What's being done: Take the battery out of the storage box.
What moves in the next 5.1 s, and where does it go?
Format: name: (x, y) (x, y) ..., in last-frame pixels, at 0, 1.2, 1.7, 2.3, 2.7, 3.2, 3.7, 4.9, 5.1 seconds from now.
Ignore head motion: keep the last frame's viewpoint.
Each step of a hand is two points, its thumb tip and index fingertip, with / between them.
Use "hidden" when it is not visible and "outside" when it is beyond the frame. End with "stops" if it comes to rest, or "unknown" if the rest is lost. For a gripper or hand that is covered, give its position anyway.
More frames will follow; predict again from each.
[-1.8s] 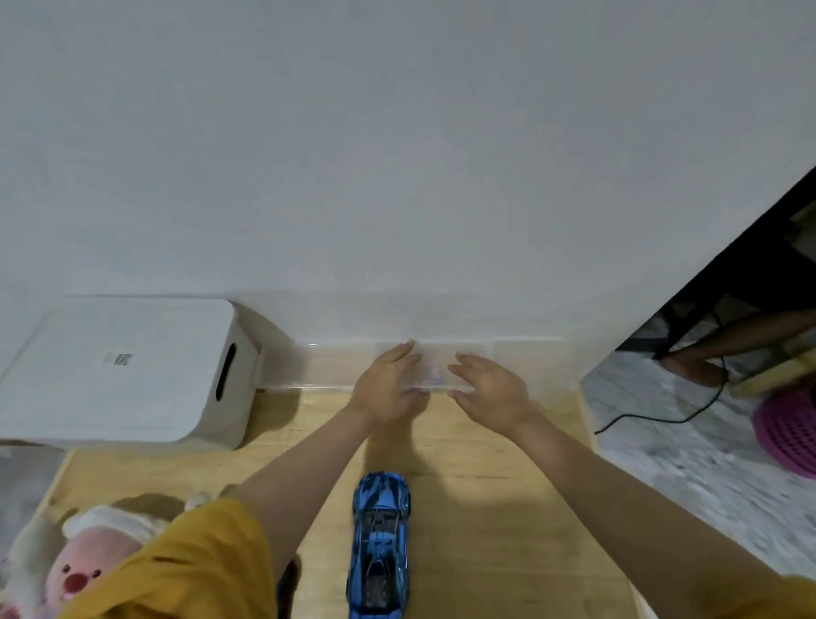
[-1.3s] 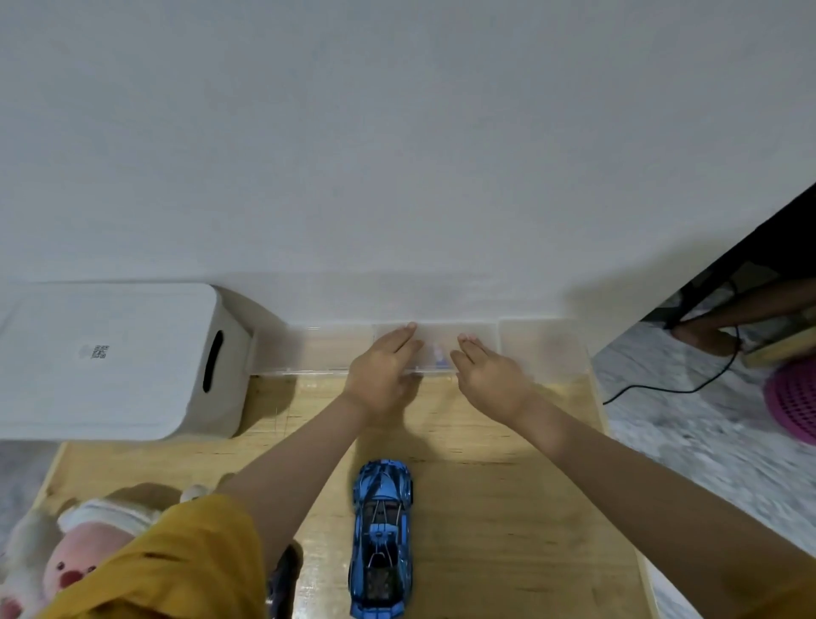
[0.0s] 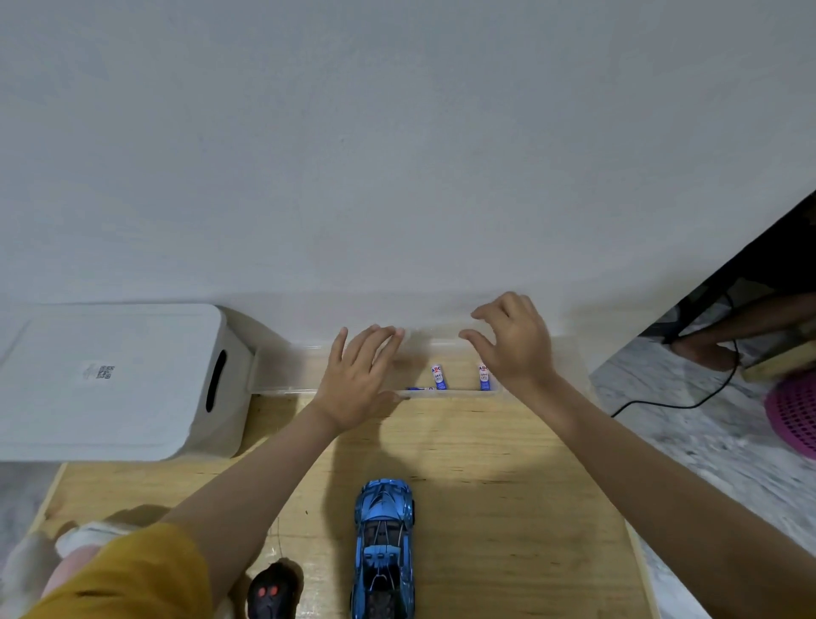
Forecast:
bunch of blue AA batteries: (445, 379) (413, 390) (407, 387) (399, 388) (440, 387) (456, 433) (466, 430) stops
left hand: (403, 398)/(395, 330) (406, 394)/(387, 323) (397, 399)/(388, 323) (400, 395)/(387, 324) (409, 392)/(387, 323) (405, 400)/(387, 323) (406, 397)/(389, 325) (397, 405)/(401, 387) (390, 413)/(389, 378)
right hand: (465, 327)/(478, 319) (416, 376)/(416, 386) (408, 382)/(408, 392) (399, 384)/(402, 396) (437, 388)/(435, 387) (464, 439)/(465, 430) (462, 401)/(463, 379) (500, 409)/(469, 391) (457, 389)/(445, 374)

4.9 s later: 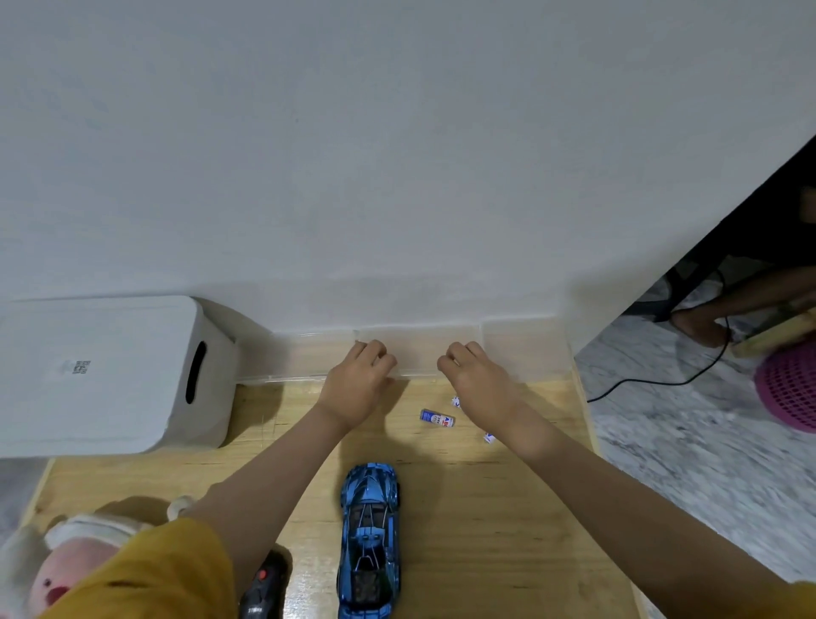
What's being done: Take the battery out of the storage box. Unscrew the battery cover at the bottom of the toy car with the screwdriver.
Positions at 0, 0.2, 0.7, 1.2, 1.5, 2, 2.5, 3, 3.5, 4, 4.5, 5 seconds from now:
small black screwdriver: hidden hidden hidden hidden hidden (255, 369) (255, 369) (275, 351) (285, 352) (289, 365) (282, 366) (320, 409)
long clear plastic box: (296, 357) (296, 357) (245, 355) (244, 357) (245, 355) (244, 355) (254, 350) (254, 347) (251, 346) (256, 346) (278, 351) (291, 371)
left hand: (382, 391)/(385, 373) (375, 399)/(372, 365) (291, 387)/(288, 351) (292, 389)/(288, 352) (284, 370)/(284, 345) (298, 369)/(265, 329) (291, 379)/(262, 319) (298, 364)/(251, 317) (283, 361)/(253, 315) (279, 360)/(252, 316) (310, 378)/(251, 317) (316, 408)/(257, 341)
right hand: (483, 391)/(453, 375) (440, 373)/(429, 358) (314, 379)/(311, 345) (326, 373)/(316, 350) (314, 369)/(310, 347) (307, 354)/(311, 332) (313, 322)/(329, 326) (319, 357)/(318, 354) (331, 357)/(324, 356) (328, 365)/(320, 363) (326, 362)/(320, 358) (361, 396)/(354, 383)

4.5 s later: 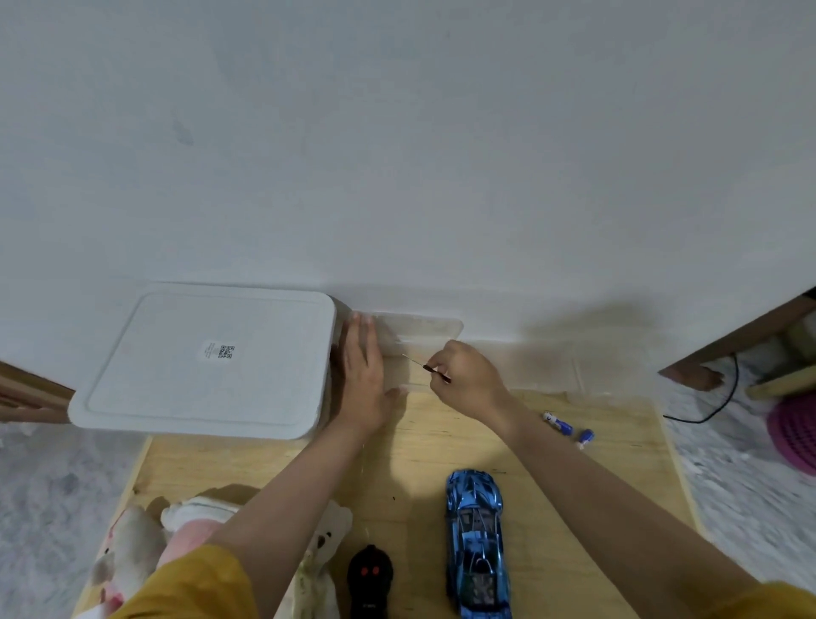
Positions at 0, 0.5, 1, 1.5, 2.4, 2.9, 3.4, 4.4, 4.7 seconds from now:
blue toy car: (477, 545) (477, 545) (485, 541) (506, 531) (552, 502) (569, 519) (599, 526) (669, 524) (666, 520)
small black screwdriver: (428, 369) (480, 412) (583, 517) (618, 550) (656, 551) (689, 564) outside outside outside
black battery cover: hidden hidden hidden hidden (555, 502) (571, 521) (600, 524) (668, 524) (665, 519)
long clear plastic box: (404, 354) (411, 372) (410, 380) stops
left hand: (422, 382)/(366, 318) (423, 412)/(378, 342) (516, 539)/(470, 468) (535, 537)/(499, 470) (540, 505)/(541, 456) (588, 547)/(561, 492) (624, 552)/(583, 495) (687, 545)/(662, 496) (684, 537)/(659, 491)
right hand: (438, 369)/(427, 364) (478, 404)/(468, 391) (555, 498)/(542, 482) (569, 519)/(569, 523) (577, 493)/(586, 502) (595, 495)/(600, 507) (679, 512)/(692, 506) (770, 523)/(731, 493) (761, 512)/(730, 487)

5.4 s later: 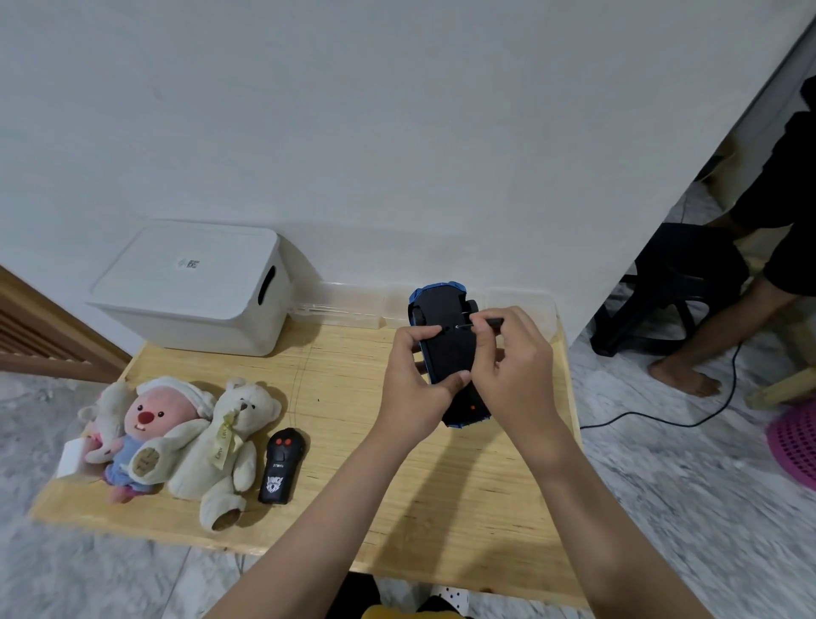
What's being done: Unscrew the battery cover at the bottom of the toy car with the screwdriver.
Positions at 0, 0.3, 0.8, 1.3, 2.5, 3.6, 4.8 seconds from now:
blue toy car: (449, 355) (452, 353) (455, 355) (444, 353) (414, 417) (428, 435) (420, 462)
small black screwdriver: (482, 323) (482, 314) (482, 312) (472, 310) (504, 426) hidden (511, 450)
black battery cover: (449, 354) (448, 352) (449, 355) (436, 354) (408, 424) (426, 445) (513, 493)
left hand: (474, 370)/(441, 328) (467, 366)/(439, 322) (471, 370)/(442, 325) (455, 368)/(431, 327) (423, 428)/(402, 390) (432, 448)/(423, 406) (430, 493)/(412, 430)
right hand: (485, 320)/(477, 321) (481, 308)/(479, 280) (482, 298)/(495, 290) (480, 306)/(489, 286) (506, 435)/(510, 440) (438, 427)/(442, 409) (518, 478)/(525, 466)

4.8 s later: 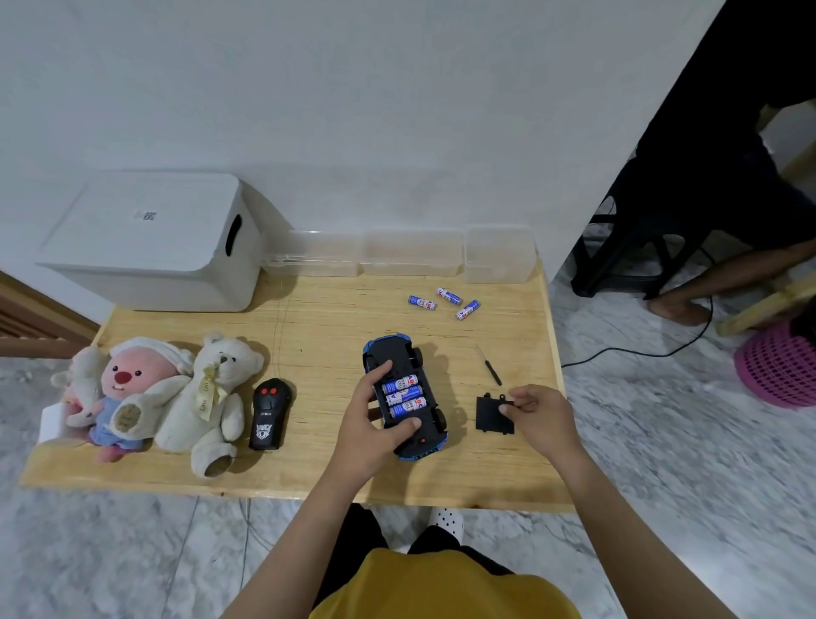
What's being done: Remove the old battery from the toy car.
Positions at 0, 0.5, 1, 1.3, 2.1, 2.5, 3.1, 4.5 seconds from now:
blue toy car: (404, 396) (417, 387) (415, 381) (411, 380) (402, 370) (401, 369) (404, 378) (414, 395)
bunch of blue AA batteries: (404, 396) (415, 386) (418, 381) (414, 380) (410, 379) (413, 379) (467, 377) (425, 392)
left hand: (416, 423)/(395, 366) (441, 432)/(408, 354) (445, 433)/(404, 351) (443, 428)/(398, 351) (438, 426)/(388, 342) (438, 424)/(391, 342) (427, 426)/(396, 343) (422, 439)/(416, 367)
right hand: (501, 406)/(507, 395) (428, 379)/(431, 364) (423, 377)/(429, 360) (415, 371)/(426, 357) (417, 385)/(425, 375) (410, 378)/(432, 376) (448, 322)/(454, 347) (428, 418)/(406, 381)

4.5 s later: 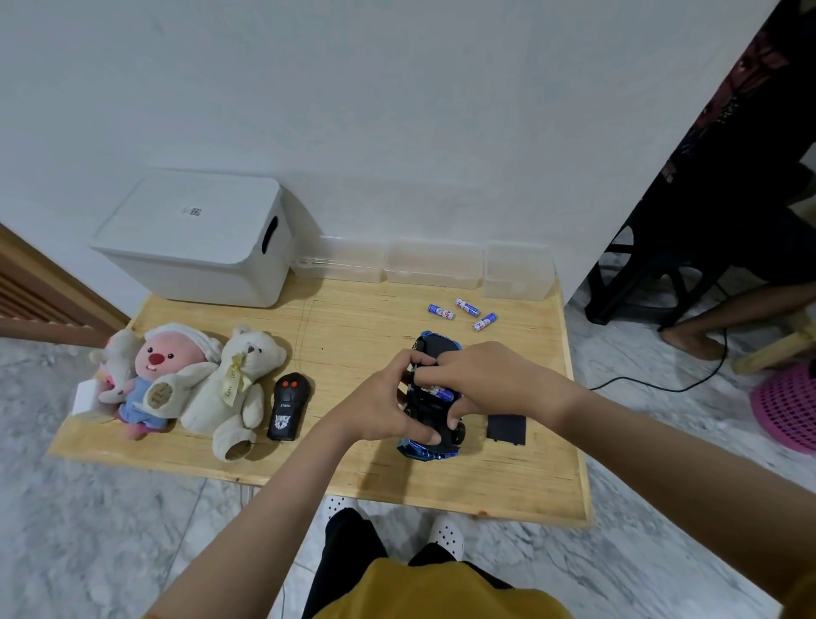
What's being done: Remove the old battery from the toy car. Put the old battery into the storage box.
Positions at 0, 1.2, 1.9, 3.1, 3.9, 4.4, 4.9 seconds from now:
blue toy car: (431, 396) (420, 386) (414, 399) stops
bunch of blue AA batteries: (442, 393) (493, 369) (553, 293) (548, 297) (561, 269) (532, 260) (529, 268)
small clear plastic box: (519, 272) (519, 272) (519, 272) (520, 268) (524, 260) stops
left hand: (437, 437)/(435, 368) (422, 426)/(414, 354) (497, 299)/(486, 258) (507, 287)/(501, 266) (509, 293)/(498, 239) (513, 298)/(495, 211) (518, 289)/(494, 213)
right hand: (444, 418)/(425, 381) (478, 326)/(475, 339) (533, 288)/(537, 266) (530, 282)/(530, 271) (530, 258)/(546, 247) (512, 250)/(531, 251) (507, 248)/(517, 249)

